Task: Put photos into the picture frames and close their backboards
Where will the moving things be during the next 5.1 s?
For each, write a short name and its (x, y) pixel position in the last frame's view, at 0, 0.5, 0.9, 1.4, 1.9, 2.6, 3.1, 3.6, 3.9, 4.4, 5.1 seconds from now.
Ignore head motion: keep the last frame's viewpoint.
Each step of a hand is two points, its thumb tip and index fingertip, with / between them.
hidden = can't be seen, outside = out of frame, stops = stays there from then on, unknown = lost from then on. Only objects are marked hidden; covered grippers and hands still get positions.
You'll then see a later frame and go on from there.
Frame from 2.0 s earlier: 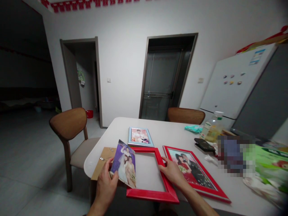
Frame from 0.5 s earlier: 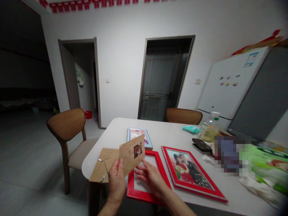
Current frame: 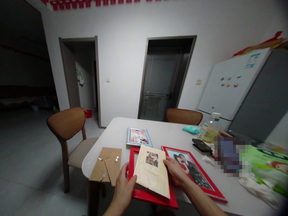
red picture frame: (149, 175) (149, 175) (149, 175) (149, 175) (149, 175) (149, 175) (146, 171) stops
brown backboard of red frame: (107, 165) (107, 165) (107, 165) (107, 165) (107, 163) (147, 171) stops
left hand: (134, 176)/(130, 163) (138, 193)/(137, 174) (138, 195)/(139, 176) (111, 188)/(114, 168) (100, 180)/(103, 169) (141, 190)/(142, 182) (144, 203)/(141, 184) (145, 199)/(140, 177) (145, 199)/(140, 177) (143, 200)/(140, 178) (143, 201)/(139, 180)
right hand: (162, 161)/(155, 157) (158, 159)/(151, 156) (155, 159)/(151, 159) (151, 160)/(151, 157) (113, 181)/(113, 165) (160, 188)/(153, 176) (157, 174)/(151, 169) (156, 167)/(151, 165) (156, 168)/(154, 171) (149, 187)/(142, 188) (152, 196)/(145, 193)

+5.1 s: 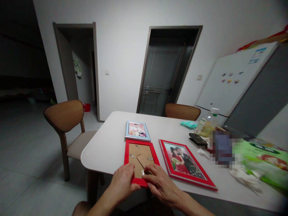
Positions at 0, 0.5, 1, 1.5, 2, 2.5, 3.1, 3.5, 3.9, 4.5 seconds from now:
red picture frame: (142, 162) (141, 164) (142, 165) (143, 166) (153, 144) (187, 155) (182, 156) (185, 159) stops
purple wedding photo with cream back: hidden hidden hidden hidden hidden (187, 153) (181, 156) (185, 158) stops
brown backboard of red frame: (141, 160) (141, 160) (141, 165) (144, 166) (151, 140) hidden hidden hidden hidden hidden
light blue picture frame: (137, 130) (137, 130) (137, 130) (137, 130) (137, 130) (137, 130) (137, 130) (138, 128) (133, 140) (141, 159)
pink portrait photo with cream back: (137, 130) (137, 130) (137, 130) (137, 130) (137, 130) (137, 130) (137, 130) (137, 128) (133, 138) hidden
left hand: (140, 188)/(136, 170) (139, 191)/(136, 168) (138, 193)/(134, 168) (142, 199)/(141, 175) (149, 161)/(147, 155) (172, 162)/(169, 152) (153, 161)/(150, 150) (135, 148)/(132, 145) (129, 145)/(129, 143) (142, 183)/(149, 169)
right hand: (148, 184)/(142, 181) (133, 158)/(132, 160) (137, 149)/(136, 152) (140, 143)/(140, 147) (156, 155)/(152, 154) (196, 155)/(190, 149) (177, 147)/(174, 142) (139, 139)/(136, 137) (132, 154)/(129, 148) (153, 154)/(148, 145)

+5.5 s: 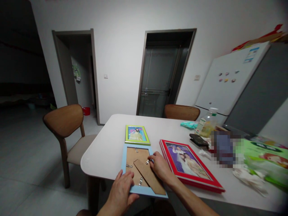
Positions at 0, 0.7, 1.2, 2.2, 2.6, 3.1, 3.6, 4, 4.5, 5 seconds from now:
light blue picture frame: (142, 169) (139, 168) (138, 168) (138, 168) (142, 170) (142, 170) (142, 170) (142, 168) (140, 167) (145, 161)
pink portrait photo with cream back: hidden hidden hidden hidden hidden (141, 165) (141, 165) (141, 166) (140, 165) (134, 147)
brown backboard of blue frame: (142, 169) (139, 165) (139, 165) (137, 166) (134, 160) (109, 161) (99, 162) stops
left hand: (135, 197)/(136, 179) (135, 197)/(136, 181) (135, 196)/(137, 177) (135, 197)/(136, 184) (129, 176)/(135, 161) (98, 174)/(110, 163) (126, 192)/(134, 172) (144, 199)/(141, 175) (143, 191)/(139, 174) (133, 163)/(135, 150)
right hand: (151, 161)/(147, 159) (137, 172)/(133, 170) (130, 163)/(129, 164) (143, 172)/(140, 165) (135, 161)/(134, 157) (148, 159)/(146, 152) (149, 163)/(149, 158) (154, 162)/(153, 150) (153, 163)/(151, 154) (149, 151)/(148, 150)

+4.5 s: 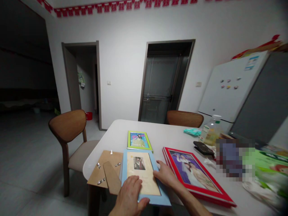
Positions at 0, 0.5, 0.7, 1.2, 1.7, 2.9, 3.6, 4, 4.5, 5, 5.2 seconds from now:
light blue picture frame: (143, 175) (147, 168) (145, 174) (145, 178) stops
pink portrait photo with cream back: (142, 173) (136, 154) (120, 162) (123, 173) (122, 169) (150, 168) (147, 172) stops
left hand: (146, 202)/(142, 182) (136, 171)/(138, 157) (116, 167)/(118, 169) (110, 176)/(106, 167) (113, 189)/(120, 171) (134, 180)/(127, 165) (141, 212)/(137, 178) (141, 211)/(138, 179) (143, 209)/(143, 188) (101, 191)/(104, 171) (95, 185)/(100, 170)
right hand: (156, 171)/(154, 162) (151, 158)/(150, 158) (158, 167)/(155, 160) (154, 172)/(152, 163) (133, 170)/(131, 160) (157, 160)/(152, 157) (154, 165)/(149, 163) (153, 163)/(149, 164) (150, 166)/(148, 159) (123, 172)/(122, 166) (104, 189)/(108, 174)

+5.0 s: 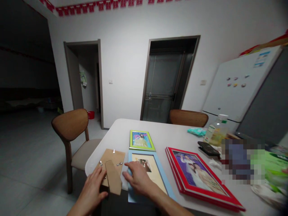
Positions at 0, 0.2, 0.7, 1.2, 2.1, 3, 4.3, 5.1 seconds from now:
light blue picture frame: (148, 176) (148, 176) (148, 176) (148, 176) (147, 174) (146, 174) (145, 177) (152, 158)
brown backboard of blue frame: (110, 168) (110, 167) (138, 170) (148, 176) (146, 173) (146, 173) (145, 176) (150, 151)
left hand: (104, 192)/(107, 171) (98, 185)/(102, 170) (138, 191)/(138, 172) (148, 200)/(147, 183) (145, 204)/(141, 181) (144, 205)/(141, 185) (142, 208)/(140, 182) (154, 177)/(153, 171)
right hand: (125, 173)/(125, 166) (106, 190)/(111, 174) (158, 190)/(146, 171) (161, 193)/(154, 182) (158, 171)/(157, 174) (152, 197)/(145, 197) (139, 153)/(140, 152) (157, 168)/(149, 168)

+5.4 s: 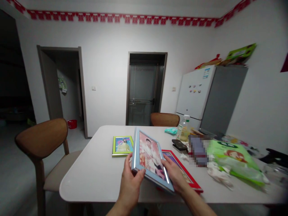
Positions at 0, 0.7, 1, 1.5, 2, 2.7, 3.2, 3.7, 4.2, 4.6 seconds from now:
light blue picture frame: (151, 158) (167, 167) (172, 168) stops
pink portrait photo with cream back: (152, 157) (166, 166) (172, 167) stops
lime green picture frame with photo: (123, 145) (123, 145) (123, 145) (118, 171) (118, 159) (120, 176) stops
left hand: (144, 170)/(136, 156) (143, 178)/(138, 166) (121, 177)/(119, 166) (131, 204)/(128, 178) (122, 178)/(122, 167) (107, 199)/(104, 184) (110, 202)/(114, 194) (110, 204)/(113, 186) stops

